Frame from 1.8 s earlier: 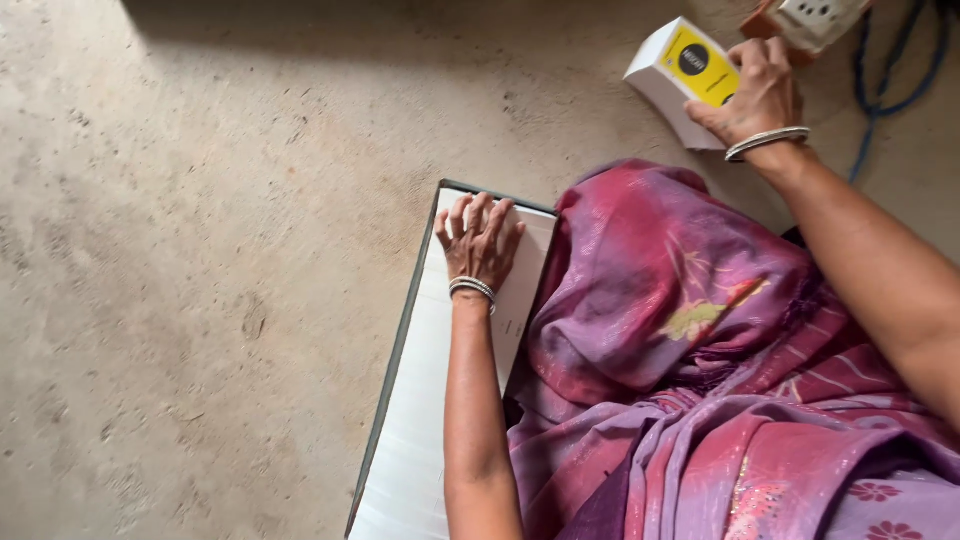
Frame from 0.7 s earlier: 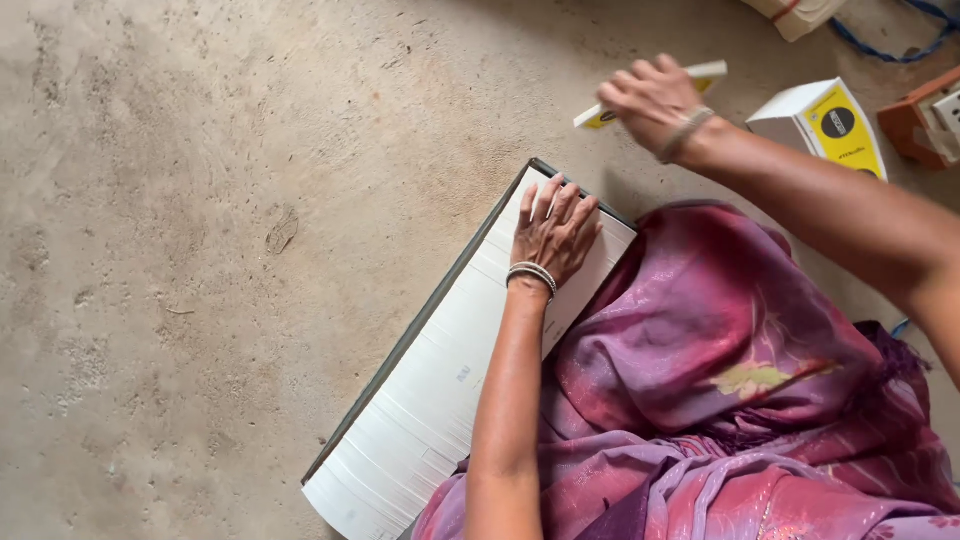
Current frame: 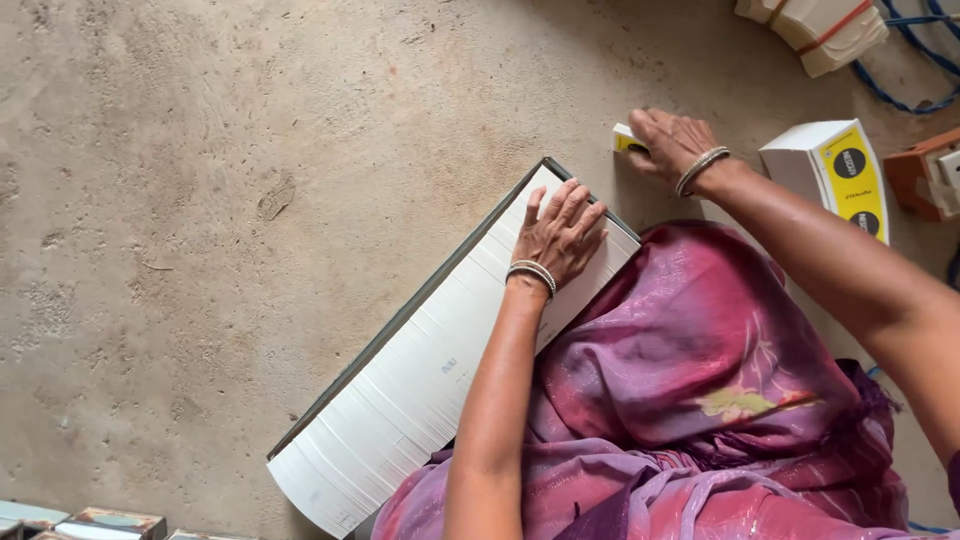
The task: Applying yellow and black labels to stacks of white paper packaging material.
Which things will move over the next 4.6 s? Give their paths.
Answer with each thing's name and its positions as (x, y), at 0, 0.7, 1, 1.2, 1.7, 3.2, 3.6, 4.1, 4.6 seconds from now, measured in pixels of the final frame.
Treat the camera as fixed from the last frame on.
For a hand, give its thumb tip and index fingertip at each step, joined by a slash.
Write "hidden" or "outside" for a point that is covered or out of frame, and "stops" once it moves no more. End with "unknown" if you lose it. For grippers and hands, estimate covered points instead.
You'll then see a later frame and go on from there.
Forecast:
metal tray of white paper blanks: (447, 348) (441, 348) (447, 352) (449, 348) (457, 352) (456, 322) (456, 328) (467, 323) (456, 325)
thin bunch of yellow and black labels: (636, 143) (593, 199) (595, 205) (600, 202) (604, 198) hidden hidden hidden hidden
rubber-banded beige paper bundle: (813, 24) (813, 24) (813, 24) (813, 24) hidden hidden (531, 108) (603, 172) (487, 96)
left hand: (601, 232)/(598, 205) (591, 227)/(590, 198) (591, 230)/(590, 200) (586, 226)/(585, 198) (597, 228)/(593, 190) (576, 265)/(562, 216) (576, 272)/(570, 226) (567, 269)/(573, 222) (533, 318)/(512, 289)
right hand: (627, 153)/(640, 135) (531, 163)/(554, 168) (527, 167)/(548, 168) (523, 168)/(552, 169) (619, 216)/(624, 210) unknown

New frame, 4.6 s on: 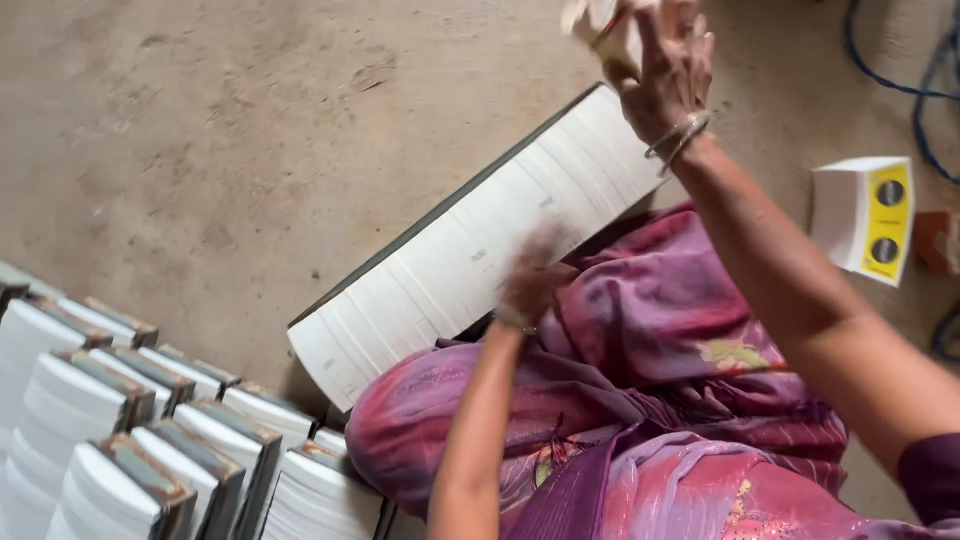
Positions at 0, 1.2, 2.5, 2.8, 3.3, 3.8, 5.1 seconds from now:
metal tray of white paper blanks: (480, 247) (498, 209) (507, 203) (512, 195) (498, 191) (491, 195) (512, 182)
rubber-banded beige paper bundle: (612, 27) (374, 184) (340, 348) (291, 376) (381, 326) (544, 151) (789, 69)
left hand: (550, 266)/(543, 232) (284, 359)/(311, 340) (301, 357)/(330, 333) (303, 365)/(322, 344) (309, 324)/(308, 337) (300, 308)/(309, 325) (256, 335)/(288, 338)
right hand: (611, 88)/(627, 26) (416, 193)/(396, 160) (388, 330)/(348, 338) (346, 354)/(310, 371) (433, 311)/(382, 325) (557, 162)/(562, 128) (668, 57)/(670, 76)

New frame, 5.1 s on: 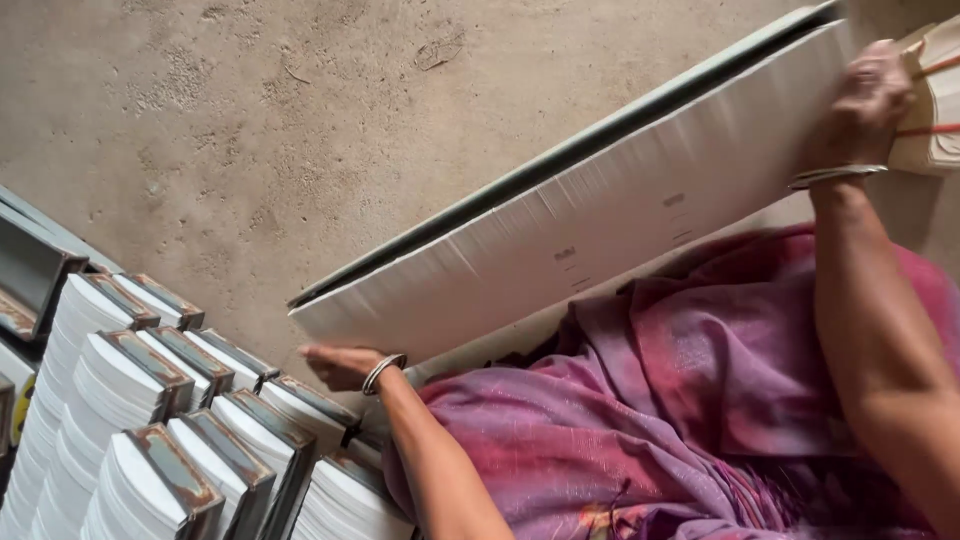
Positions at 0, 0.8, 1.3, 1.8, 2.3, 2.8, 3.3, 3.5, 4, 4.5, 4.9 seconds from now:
metal tray of white paper blanks: (578, 210) (558, 235) (558, 269) (628, 251) (636, 228) (635, 229) (610, 238) (598, 234) (591, 241) (584, 235) (586, 227)
rubber-banded beige paper bundle: (930, 98) (930, 98) (930, 98) outside outside stops
thin bunch of yellow and black labels: hidden hidden hidden hidden outside outside (906, 94) (918, 74) (895, 116) (835, 125) (828, 148)
left hand: (301, 347)/(332, 347) (328, 334)/(334, 361) (563, 234)/(537, 199) (809, 220)/(834, 171) (829, 196)/(809, 180) (827, 193)/(812, 178) (823, 187)/(804, 175) (816, 183)/(799, 173) (810, 189)/(804, 165) (807, 185)/(792, 175) (820, 170)/(799, 173)
right hand: (775, 82)/(774, 103) (814, 104)/(800, 115) (871, 145)/(918, 115) outside outside outside (916, 92)/(925, 80) (885, 99)/(898, 72) (863, 119)/(872, 104) (808, 131)/(835, 117) (780, 107)/(800, 112)

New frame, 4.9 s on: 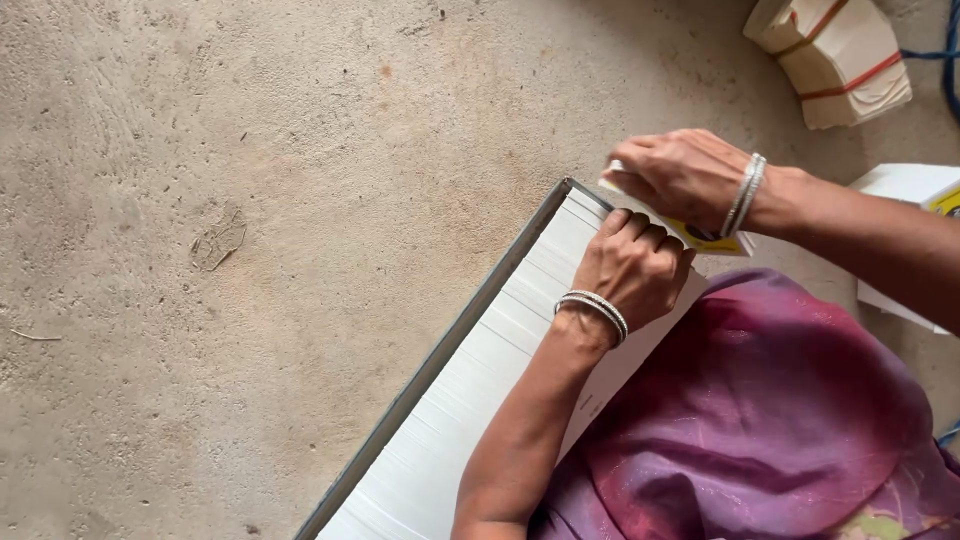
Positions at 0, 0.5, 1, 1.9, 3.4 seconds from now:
metal tray of white paper blanks: (473, 405) (466, 406) (482, 398) (461, 409) (453, 494)
rubber-banded beige paper bundle: (830, 54) (830, 54) (830, 54) (830, 54) (769, 157)
thin bunch of yellow and black labels: (678, 214) (653, 220) (654, 210) (621, 220) hidden
left hand: (688, 253)/(666, 256) (667, 246)/(652, 250) (555, 190)/(554, 182) (589, 190)/(553, 199) (580, 404)/(552, 343)
right hand: (612, 182)/(631, 177) (574, 189)/(595, 191) (565, 179)/(595, 186) (672, 261)/(684, 269) (782, 231)/(797, 89)

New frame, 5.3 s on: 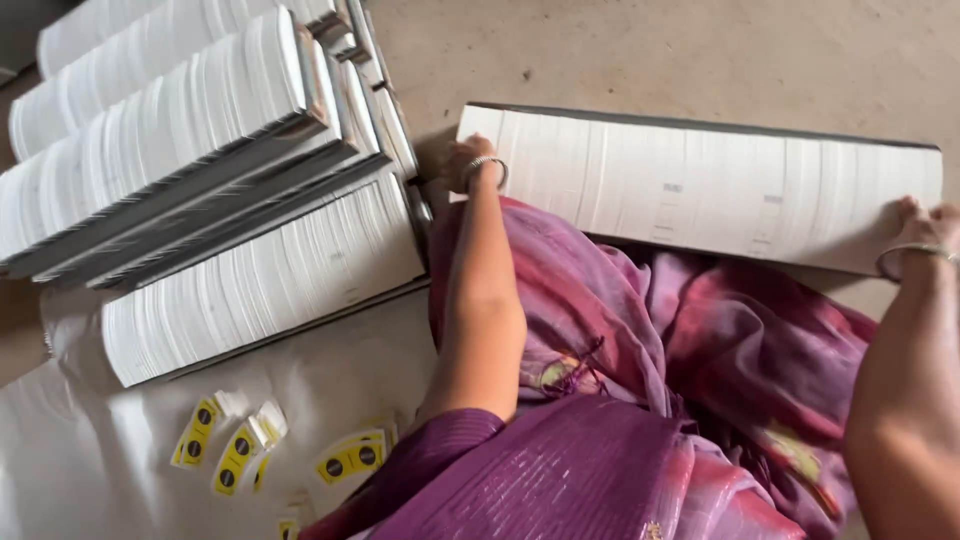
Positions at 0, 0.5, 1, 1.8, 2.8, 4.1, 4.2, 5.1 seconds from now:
metal tray of white paper blanks: (698, 187) (670, 153) (655, 168) (685, 172) outside hidden hidden outside
metal tray of white paper blanks: (150, 143) (150, 143) (150, 143) (150, 143) (150, 143) (138, 179) (154, 191) (373, 188)
left hand: (444, 146)/(404, 160) (472, 164)/(426, 175) (460, 175)/(418, 182) (478, 161)/(443, 165) (508, 52)/(462, 61) (273, 244)/(268, 242) (245, 249)/(254, 240) (114, 238)/(120, 263)
right hand: (895, 198)/(913, 214) (865, 208)/(904, 212) (887, 197)/(937, 215) (877, 202)/(916, 213) (596, 154)/(599, 153) (270, 121)/(324, 101) (276, 140)/(332, 108) (570, 207)/(587, 185)

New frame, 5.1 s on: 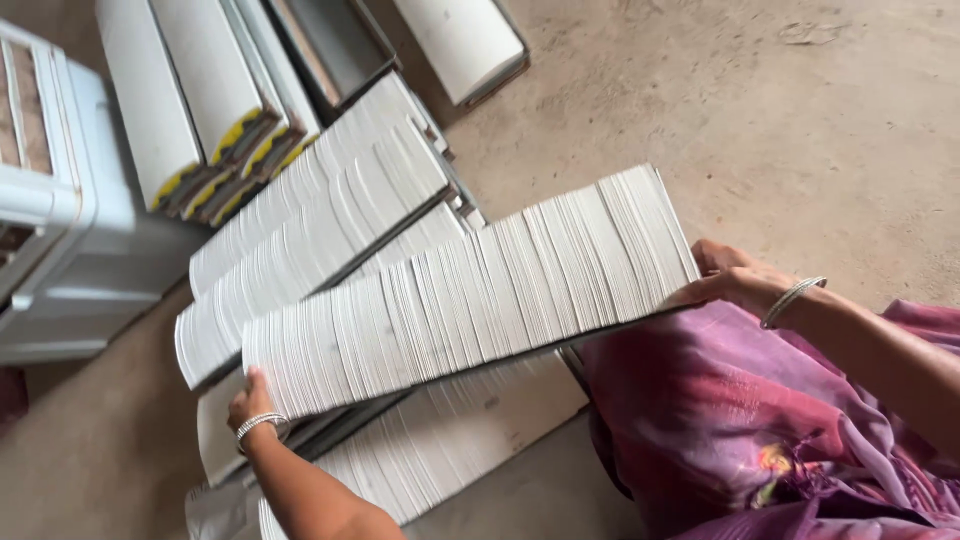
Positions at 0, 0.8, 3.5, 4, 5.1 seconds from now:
metal tray of white paper blanks: (468, 297) (761, 215) (818, 217) (822, 205) (809, 195)
left hand: (253, 366)/(253, 388) (514, 201)/(475, 205) (587, 180)/(553, 185) (742, 162)/(758, 141) (729, 155)/(760, 131)
right hand: (675, 299)/(684, 276) outside outside (788, 142)/(777, 143) (755, 141)/(779, 128)

